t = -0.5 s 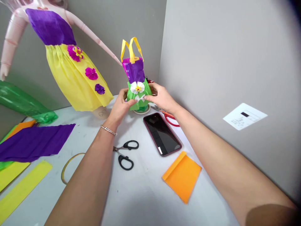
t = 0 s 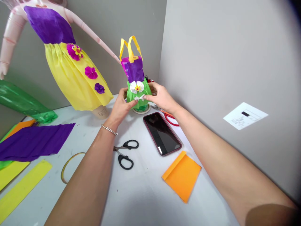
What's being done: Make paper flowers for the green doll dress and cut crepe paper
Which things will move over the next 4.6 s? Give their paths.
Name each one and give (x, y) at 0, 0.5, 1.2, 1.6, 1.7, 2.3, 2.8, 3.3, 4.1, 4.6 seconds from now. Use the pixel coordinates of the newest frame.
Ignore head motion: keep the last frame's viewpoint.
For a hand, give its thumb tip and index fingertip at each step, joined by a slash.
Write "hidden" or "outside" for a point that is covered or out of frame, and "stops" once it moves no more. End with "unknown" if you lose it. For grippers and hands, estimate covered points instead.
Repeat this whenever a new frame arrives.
left hand: (138, 101)/(132, 90) (139, 102)/(133, 90) (136, 96)/(133, 91) (131, 98)/(133, 93) (130, 99)/(133, 91) (131, 106)/(133, 93) (131, 112)/(130, 97) (131, 113)/(132, 99) (128, 112)/(129, 98) (128, 106)/(128, 94)
right hand: (143, 97)/(142, 87) (143, 97)/(142, 87) (143, 98)/(142, 87) (143, 98)/(142, 88) (143, 99)/(142, 87) (148, 103)/(142, 92) (152, 106)/(148, 94) (152, 106)/(147, 96) (160, 87)/(159, 85) (135, 55)/(137, 55)

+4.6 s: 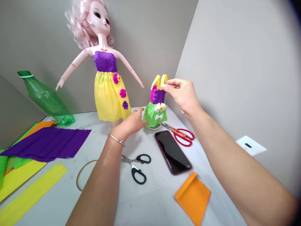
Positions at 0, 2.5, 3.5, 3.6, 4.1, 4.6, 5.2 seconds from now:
green and purple paper doll dress: (157, 105) (149, 108) (149, 108) (149, 108) (150, 108) (153, 107) (153, 107)
small black-handled scissors: (134, 163) (122, 174) (132, 165) stops
left hand: (145, 122)/(146, 111) (163, 210)/outside (116, 199)/(96, 213) stops
right hand: (162, 86)/(163, 87) (106, 203)/(111, 215) (145, 161)/(147, 169) (153, 152)/(154, 157) (156, 81)/(153, 85) (155, 86)/(163, 83) (158, 87)/(161, 84)

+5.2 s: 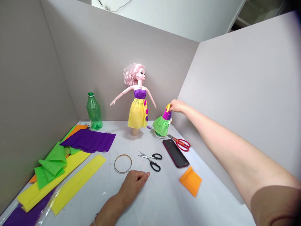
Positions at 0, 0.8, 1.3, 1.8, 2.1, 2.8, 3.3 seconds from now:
left hand: (149, 172)/(137, 180) (149, 172)/(137, 181) (153, 181)/(141, 190) unknown
right hand: (168, 110)/(170, 108) (176, 116)/(174, 119) outside/(114, 208) outside/(111, 212) (131, 215)/(124, 217) (132, 196)/(128, 204) (137, 183)/(131, 178)

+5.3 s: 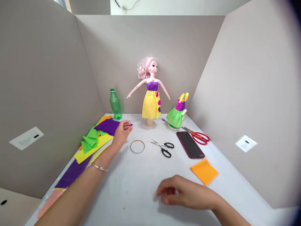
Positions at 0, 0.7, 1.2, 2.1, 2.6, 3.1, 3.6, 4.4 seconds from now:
small folded orange crepe paper: (205, 171) (205, 171) (205, 171) (151, 160) (147, 163) (144, 160) (148, 167) (144, 164)
left hand: (132, 127)/(129, 122) (126, 129)/(124, 127) (153, 152)/(154, 150) (143, 148)/(150, 152) (147, 155)/(144, 157) (145, 153)/(142, 156) (142, 155)/(140, 156) (142, 151)/(138, 154)
right hand: (167, 203)/(159, 202) (157, 185)/(151, 183) (180, 163)/(175, 166) (154, 146)/(155, 152) (148, 160)/(152, 160) (151, 154)/(152, 155) (155, 155)/(155, 159) (156, 152)/(154, 148)

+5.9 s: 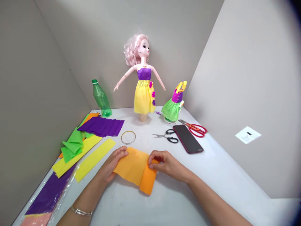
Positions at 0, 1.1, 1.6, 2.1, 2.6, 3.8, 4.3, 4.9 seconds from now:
small folded orange crepe paper: (136, 169) (136, 163) (142, 167) (147, 171) (135, 159) (94, 137) stops
yellow crepe paper sheet: (95, 159) (95, 159) (95, 159) (95, 159) (95, 159) (142, 177) (147, 176) (146, 171)
left hand: (130, 153)/(127, 153) (126, 149)/(123, 150) (131, 152)/(128, 154) (144, 161)/(140, 164) (131, 155)/(128, 154) (140, 161)/(140, 161) (142, 160)/(143, 156) (143, 162)/(141, 162)
right hand: (150, 166)/(149, 166) (158, 164)/(157, 164) (151, 156)/(151, 156) (147, 156)/(146, 152) (146, 158)/(142, 150) (146, 158)/(144, 153) stops

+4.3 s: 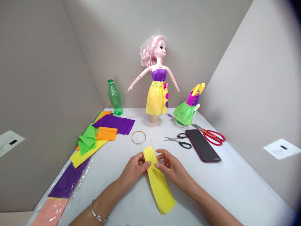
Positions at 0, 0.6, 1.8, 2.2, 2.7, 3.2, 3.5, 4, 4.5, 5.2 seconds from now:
yellow crepe paper sheet: (159, 179) (158, 175) (155, 177) (157, 169) (159, 170) (155, 170) (156, 167) (156, 165) (154, 162) (153, 166)
left hand: (153, 162)/(154, 158) (154, 164)/(151, 164) (155, 164)/(149, 164) (151, 158)/(147, 162) (139, 153)/(135, 156) (141, 158)/(138, 155) (141, 158)/(140, 155) (139, 156)/(136, 156) (136, 151)/(138, 147) (140, 154)/(138, 149)
right hand: (156, 163)/(155, 155) (156, 161)/(154, 154) (157, 163)/(157, 150) (163, 159)/(158, 154) (169, 154)/(166, 147) (171, 156)/(169, 145) (176, 153)/(172, 141) (172, 153)/(169, 151) (172, 151)/(168, 148) (170, 155)/(173, 156)

